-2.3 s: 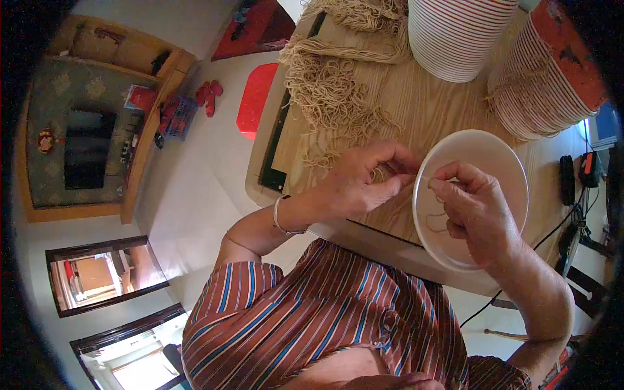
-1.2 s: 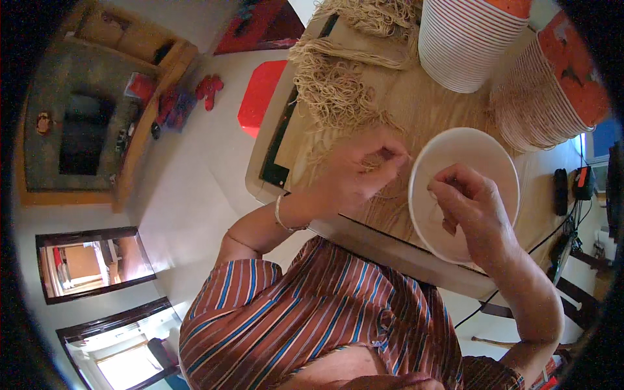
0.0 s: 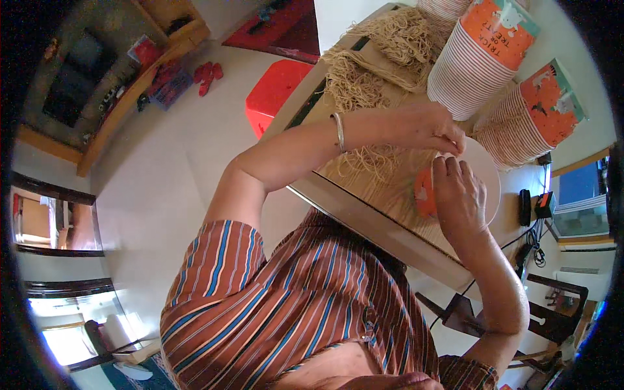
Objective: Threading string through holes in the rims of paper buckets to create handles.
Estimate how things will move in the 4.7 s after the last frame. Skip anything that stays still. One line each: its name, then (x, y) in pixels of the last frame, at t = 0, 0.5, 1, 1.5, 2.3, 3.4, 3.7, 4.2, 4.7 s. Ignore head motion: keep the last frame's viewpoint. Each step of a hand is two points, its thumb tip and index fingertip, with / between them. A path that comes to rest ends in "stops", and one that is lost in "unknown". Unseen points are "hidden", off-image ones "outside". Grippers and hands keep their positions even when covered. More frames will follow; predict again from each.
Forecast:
orange paper bucket with white interior: (457, 187) (454, 181) (448, 203) (450, 206) stops
piece of tan twine: (448, 154) (447, 142) (435, 196) (435, 199) (437, 189) (443, 170) (444, 170) (441, 174) (445, 170)
left hand: (453, 156)/(454, 153) (446, 154)/(451, 146) (434, 183)/(438, 177) (436, 188)/(440, 183) (438, 171)/(436, 165) (443, 169)/(439, 164) (442, 171)/(439, 165) (443, 175)/(440, 164) (440, 170)/(439, 165)
right hand: (438, 180)/(443, 161) (441, 165)/(452, 172) (447, 159)/(447, 172) (449, 164)/(445, 178) (443, 176)/(445, 176) (447, 173)/(452, 171) (446, 172)/(450, 169) (446, 172)/(448, 172) (449, 172)/(454, 161)

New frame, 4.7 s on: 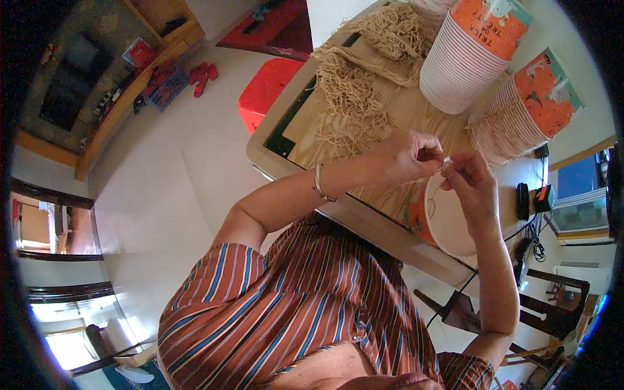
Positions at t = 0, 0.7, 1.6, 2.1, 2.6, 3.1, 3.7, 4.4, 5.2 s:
right hand: (448, 171)/(452, 159) (449, 171)/(452, 166) (446, 167)/(448, 172) (444, 171)/(444, 172) (446, 170)/(446, 167) (449, 167)/(450, 165) (454, 163)/(451, 165) (449, 166)/(449, 162) (447, 165)/(447, 168)

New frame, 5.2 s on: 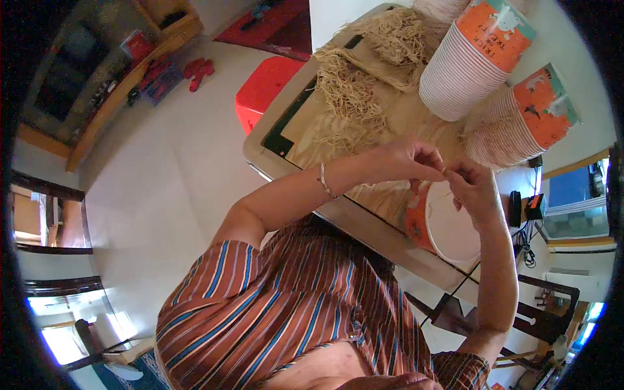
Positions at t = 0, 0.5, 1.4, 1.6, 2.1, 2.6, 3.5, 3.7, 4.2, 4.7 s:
piece of tan twine: (444, 173) (445, 177) (444, 175) (445, 177) (448, 177) (448, 176) (449, 182) (449, 183) (448, 186) (444, 183)
left hand: (441, 178)/(438, 177) (441, 179)/(439, 179) (442, 176)/(440, 178) (444, 177)/(442, 180) (444, 178)/(443, 182) (448, 181)/(443, 182) (440, 185)/(442, 181) (441, 187)/(440, 180) (437, 192)/(440, 183) (433, 190)/(433, 186)
right hand: (445, 172)/(445, 175) (451, 172)/(449, 176) (448, 178)/(452, 177) (453, 172)/(450, 176) (457, 171)/(455, 177) (452, 180)/(454, 178) (455, 183)/(456, 186) stops

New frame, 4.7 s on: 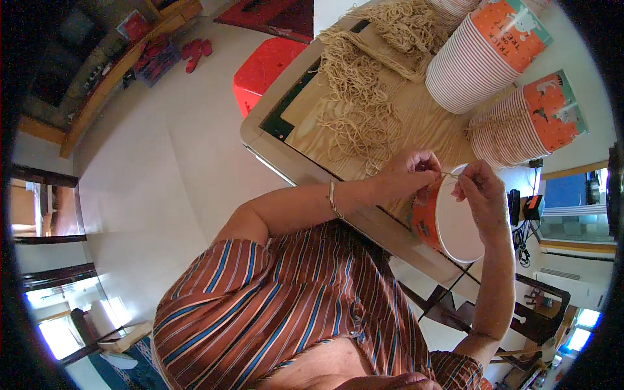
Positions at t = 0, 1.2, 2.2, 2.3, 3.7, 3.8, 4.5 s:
orange paper bucket with white interior: (452, 214) (455, 217) (458, 217) (458, 217) (467, 215) (468, 215) (463, 192)
piece of tan twine: (449, 175) (451, 179) (464, 185) (465, 186) (469, 191) (469, 193) (476, 227)
left hand: (437, 181)/(437, 177) (437, 187)/(436, 180) (449, 189)/(449, 185) (448, 190)/(449, 185) (440, 196)/(448, 192) (437, 197)/(445, 194) (468, 196)/(472, 175)
right hand: (462, 177)/(464, 182) (461, 181)/(464, 185) (481, 182)/(486, 167) (484, 181)/(490, 167) (492, 182)/(496, 176) (491, 183)/(495, 177) (483, 184)/(482, 183)

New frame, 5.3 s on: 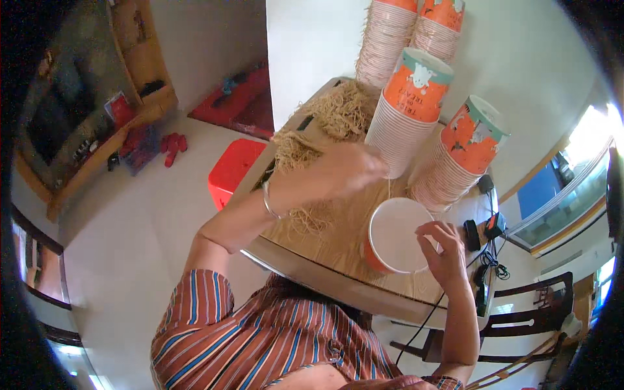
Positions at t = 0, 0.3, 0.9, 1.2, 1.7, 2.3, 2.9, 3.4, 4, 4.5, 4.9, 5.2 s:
orange paper bucket with white interior: (400, 237) (403, 238) (400, 240) (402, 236) (404, 238) (402, 240) (410, 243) stops
piece of tan twine: (389, 189) (419, 215) (410, 213) (409, 240) (396, 256) (404, 255) (410, 222) (405, 227) (401, 221) (408, 218) stops
left hand: (377, 174)/(375, 172) (401, 214)/(401, 209) (391, 214)/(401, 207) (394, 207)/(397, 203) (387, 223)/(391, 215) (365, 232)/(375, 228) (403, 216)/(404, 216) (397, 223)/(394, 221) (397, 223)/(395, 217) (405, 200)/(391, 215) (408, 212)/(396, 221) (406, 212)/(396, 220)
right hand: (429, 236)/(428, 233) (424, 215)/(427, 195) (408, 215)/(407, 207) (413, 217)/(413, 220) (396, 223)/(398, 206) (408, 226)/(408, 230) (421, 223)/(420, 224) (415, 231)/(416, 225) (400, 227)/(401, 228) (411, 225)/(412, 229) (407, 226)/(409, 228) (409, 224)/(413, 223)

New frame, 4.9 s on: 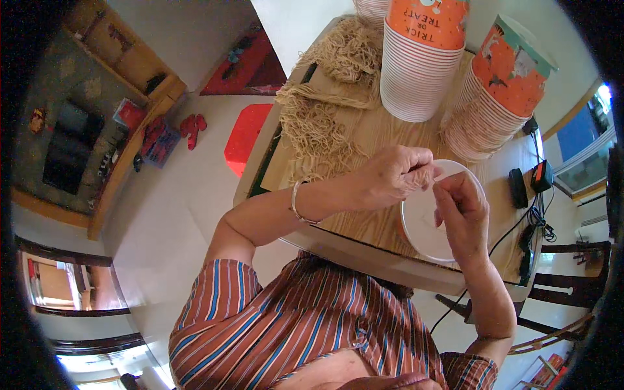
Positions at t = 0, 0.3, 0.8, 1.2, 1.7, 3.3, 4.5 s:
piece of tan twine: (434, 183) (435, 179) (437, 179) (433, 181) (435, 183) (431, 197) (427, 194)
left hand: (438, 173)/(424, 183) (435, 173)/(424, 182) (433, 174)/(426, 180) (430, 178)/(424, 179) (420, 182)/(419, 174) (412, 181)/(421, 174) (410, 182)/(418, 176)

